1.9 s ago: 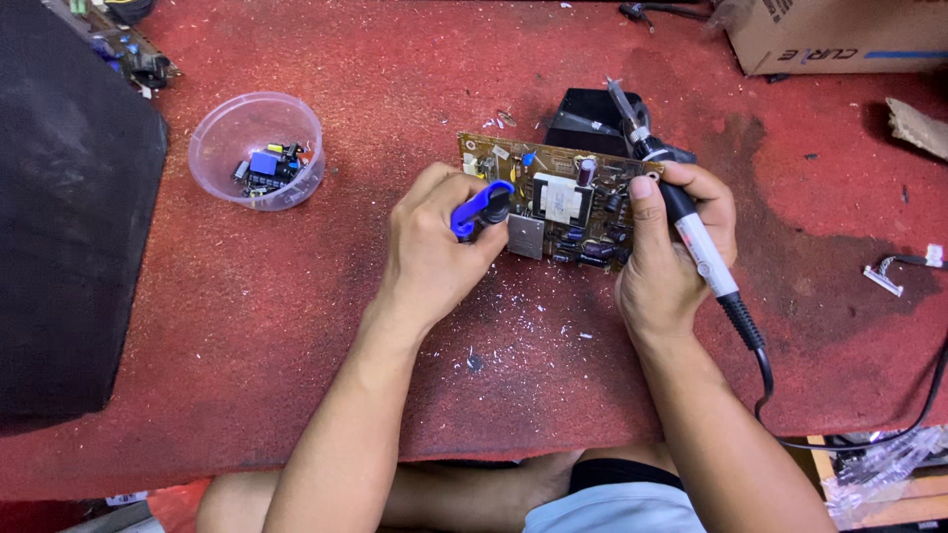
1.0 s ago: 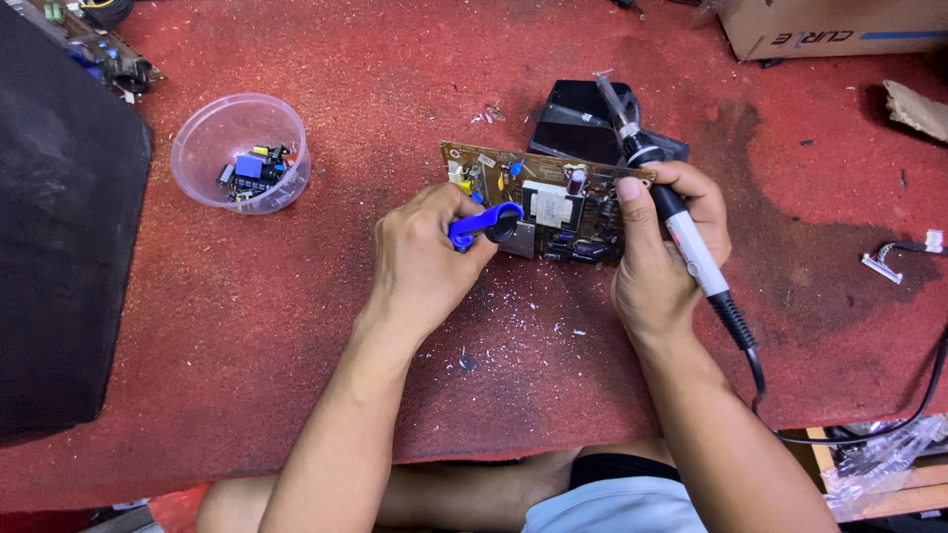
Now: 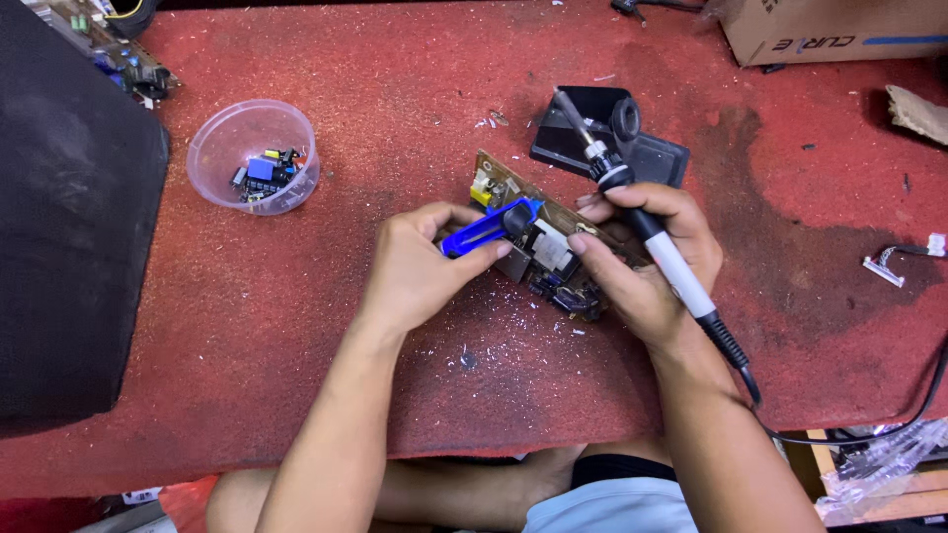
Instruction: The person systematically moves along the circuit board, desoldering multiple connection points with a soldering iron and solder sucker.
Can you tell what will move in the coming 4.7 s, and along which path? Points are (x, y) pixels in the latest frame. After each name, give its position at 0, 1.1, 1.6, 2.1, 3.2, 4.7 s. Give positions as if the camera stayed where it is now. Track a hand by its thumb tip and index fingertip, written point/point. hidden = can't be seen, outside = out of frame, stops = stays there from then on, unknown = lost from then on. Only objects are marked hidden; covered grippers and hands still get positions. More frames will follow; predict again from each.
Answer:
green and brown circuit board: (548, 237) (543, 232) (531, 242) (515, 269) (506, 304) (504, 307)
soldering iron: (652, 237) (651, 214) (642, 252) (626, 281) (627, 339) (628, 340)
blue and silver solder sucker: (474, 237) (466, 339) stops
small capacitor with white glue: hidden (489, 235) (478, 245) (470, 273) hidden hidden
left hand: (504, 251)/(486, 233) (506, 238)/(486, 230) (492, 253)/(480, 250) (485, 276)/(471, 273) (457, 303)/(456, 286) (457, 305)/(456, 284)
right hand: (575, 236)/(619, 198) (580, 209)/(613, 172) (583, 223)/(603, 211) (575, 270)/(576, 242) (589, 322)/(584, 306) (584, 321)/(581, 307)

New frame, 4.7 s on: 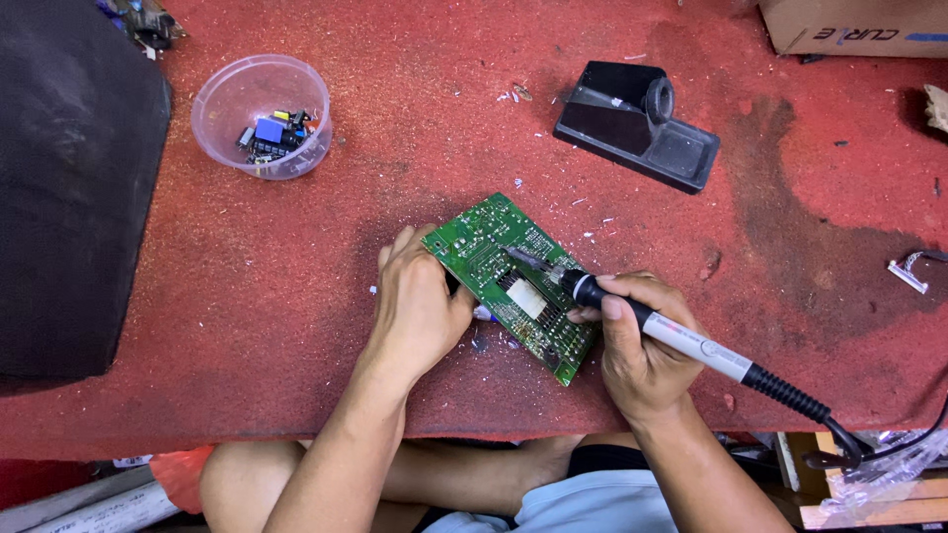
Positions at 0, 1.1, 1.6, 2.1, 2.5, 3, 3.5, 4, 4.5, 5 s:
soldering iron: (652, 324) (653, 321) (643, 319) (636, 318) (632, 318) (631, 320) (642, 319) (650, 322) (646, 323) (593, 345)
left hand: (470, 280)/(471, 259) (466, 281)/(467, 248) (466, 281)/(465, 250) (467, 278)/(471, 259) (467, 275)/(470, 263) (468, 274)/(469, 264) (469, 281)/(472, 260) (466, 286)/(472, 263) (464, 285)/(463, 243) (469, 275)/(454, 243)
right hand: (607, 303)/(603, 289) (609, 304)/(605, 287) (598, 301)/(601, 281) (591, 299)/(594, 279) (585, 300)/(591, 279) (585, 299)/(590, 280) (591, 305)/(594, 288) (606, 301)/(606, 286) (598, 295)/(602, 280) (516, 364)/(549, 307)

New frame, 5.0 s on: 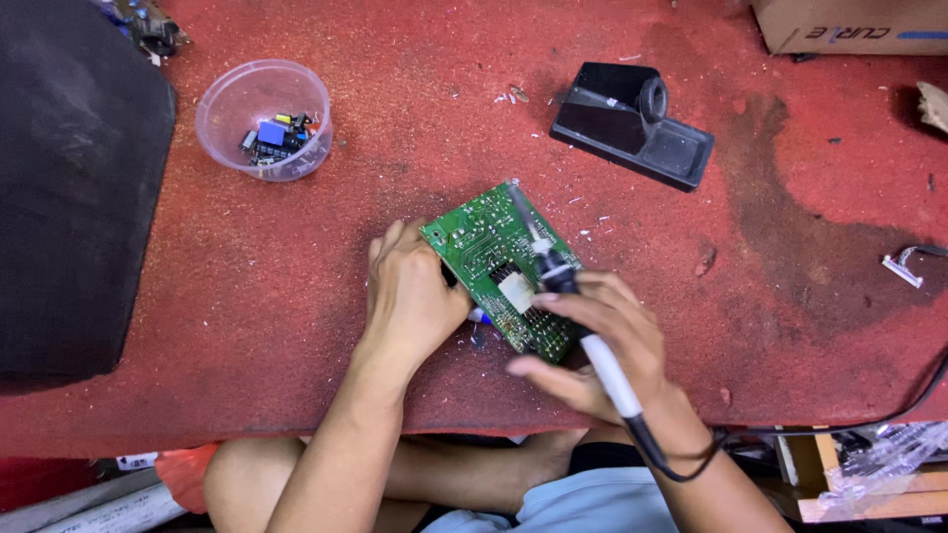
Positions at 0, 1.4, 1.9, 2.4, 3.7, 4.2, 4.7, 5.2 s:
soldering iron: (588, 338) (683, 239) (605, 284) (569, 289) stops
small capacitor with white glue: hidden (449, 202) (458, 213) stops
left hand: (469, 273)/(453, 242) (450, 211)/(446, 192) (456, 231)/(457, 206) (460, 234)/(462, 210) stops
right hand: (513, 357)/(545, 301) (649, 210)/(651, 187) (559, 270)/(567, 250) (530, 273)/(533, 261) stops

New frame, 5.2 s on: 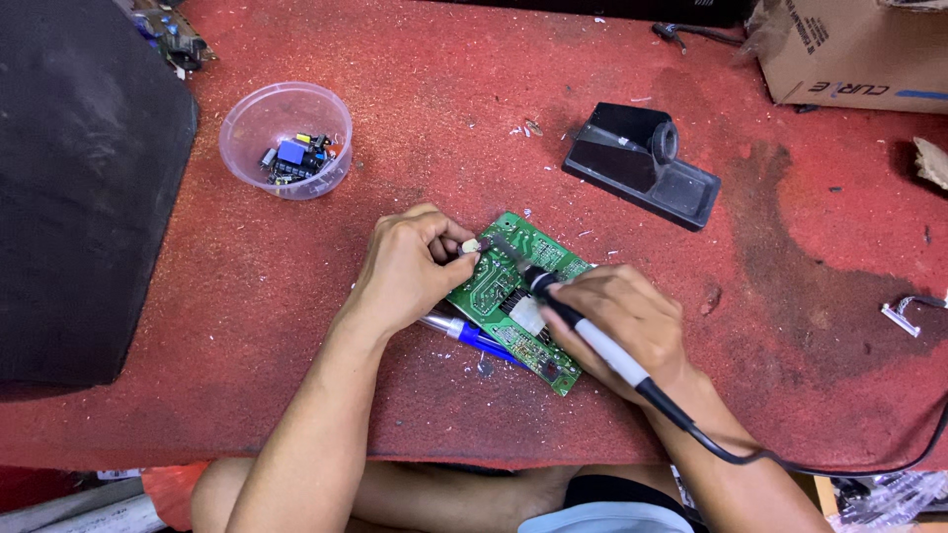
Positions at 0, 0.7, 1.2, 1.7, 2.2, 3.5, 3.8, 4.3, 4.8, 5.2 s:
soldering iron: (581, 326) (582, 324) (597, 318) (605, 319) (587, 315) (603, 306) (660, 276) (673, 238) (639, 195) (635, 198)
small capacitor with white glue: (472, 246) (474, 241) (480, 238) (474, 235) (475, 235) (457, 226) (446, 229) stops
left hand: (474, 260)/(470, 241) (474, 254)/(471, 239) (472, 248)/(479, 224) (470, 248)/(473, 228) (472, 253)/(477, 225) (456, 239)/(455, 222) (446, 235)/(439, 225) (387, 167)/(325, 141) (405, 173)/(344, 144) (416, 176)/(356, 144)
right hand: (543, 308)/(547, 296) (544, 306)/(547, 295) (557, 298)/(563, 285) (561, 296)/(570, 284) (547, 294)/(553, 281) (566, 283)/(574, 269) (611, 257)/(628, 242) (642, 221)/(633, 227) (613, 184)/(606, 200) (608, 188)/(604, 210)

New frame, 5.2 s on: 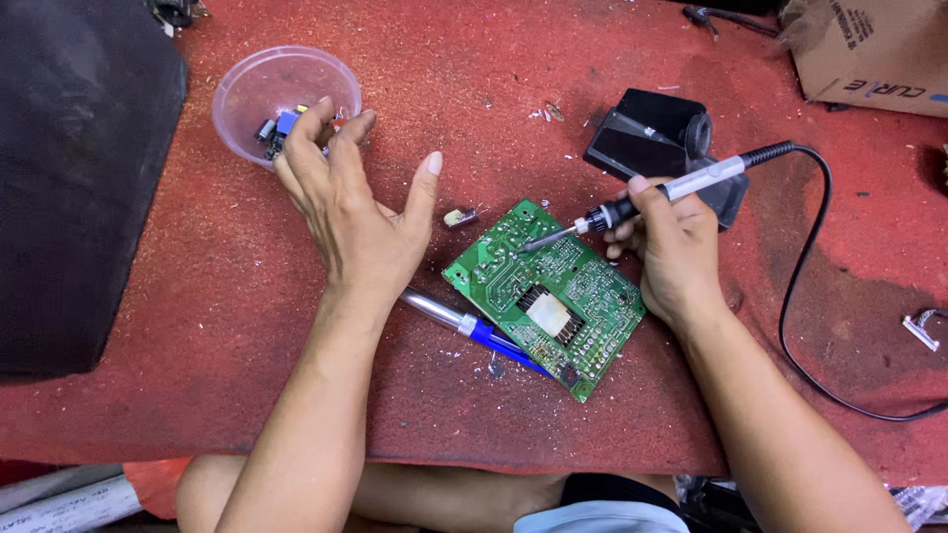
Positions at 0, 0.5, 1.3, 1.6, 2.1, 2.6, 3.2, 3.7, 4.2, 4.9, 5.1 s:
soldering iron: (664, 192) (674, 188) (674, 180) (672, 179) (653, 183) (653, 186) (651, 182) stops
blue and silver solder sucker: (474, 329) (474, 329) (474, 329) (474, 329) (471, 342) (450, 310) (374, 115) (363, 49) (394, 96) (381, 103) (381, 116)
left hand: (435, 158)/(369, 118) (432, 158)/(370, 122) (440, 166)/(394, 131) (428, 299)/(427, 266) (420, 351)/(414, 318) (373, 307)/(374, 296) (423, 213)/(433, 179) (365, 64)/(400, 43) (397, 103)/(435, 99) (323, 83)/(424, 120) (306, 83)/(414, 152)
right hand: (635, 181)/(629, 204) (641, 180)/(636, 195) (646, 171)/(635, 192) (641, 171)/(629, 190) (623, 171)/(608, 189) stops

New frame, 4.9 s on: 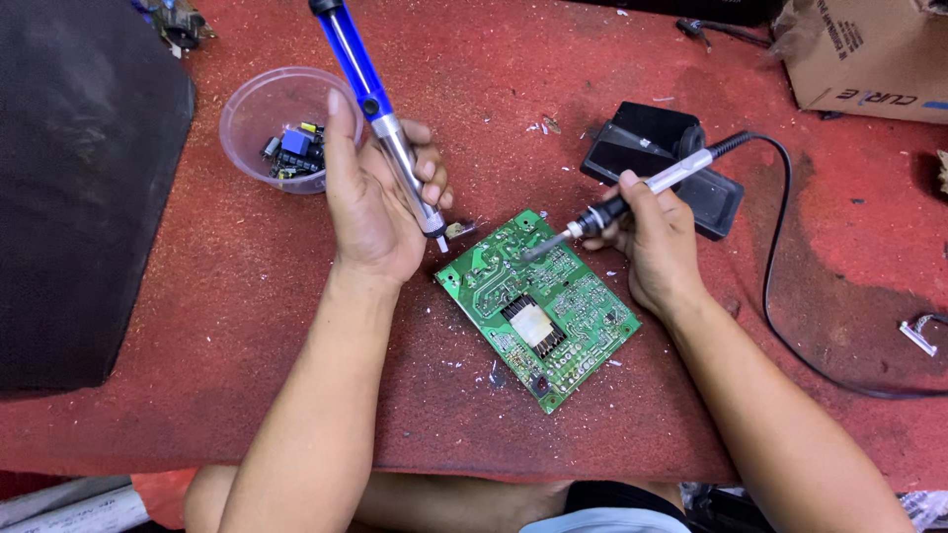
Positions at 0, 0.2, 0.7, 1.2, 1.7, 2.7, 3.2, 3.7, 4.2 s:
soldering iron: (644, 188) (644, 189) (646, 187) (638, 189) (643, 187) (638, 187) (635, 187) (650, 185) (644, 252)
blue and silver solder sucker: (384, 124) (384, 139) (374, 154) (376, 155) stops
left hand: (328, 106)/(425, 139) (312, 108)/(416, 171) (307, 106)/(400, 188) (314, 107)/(402, 188) (316, 109)/(404, 188) (325, 112)/(408, 192) (328, 110)/(411, 193) (325, 108)/(410, 192) (320, 106)/(405, 188)
right hand: (625, 178)/(606, 198) (622, 180)/(607, 202) (625, 178)/(610, 198) (619, 177)/(598, 197) (622, 180)/(610, 202) (618, 177)/(605, 200) (617, 174)/(596, 196) (632, 172)/(615, 196) (617, 244)/(605, 236)

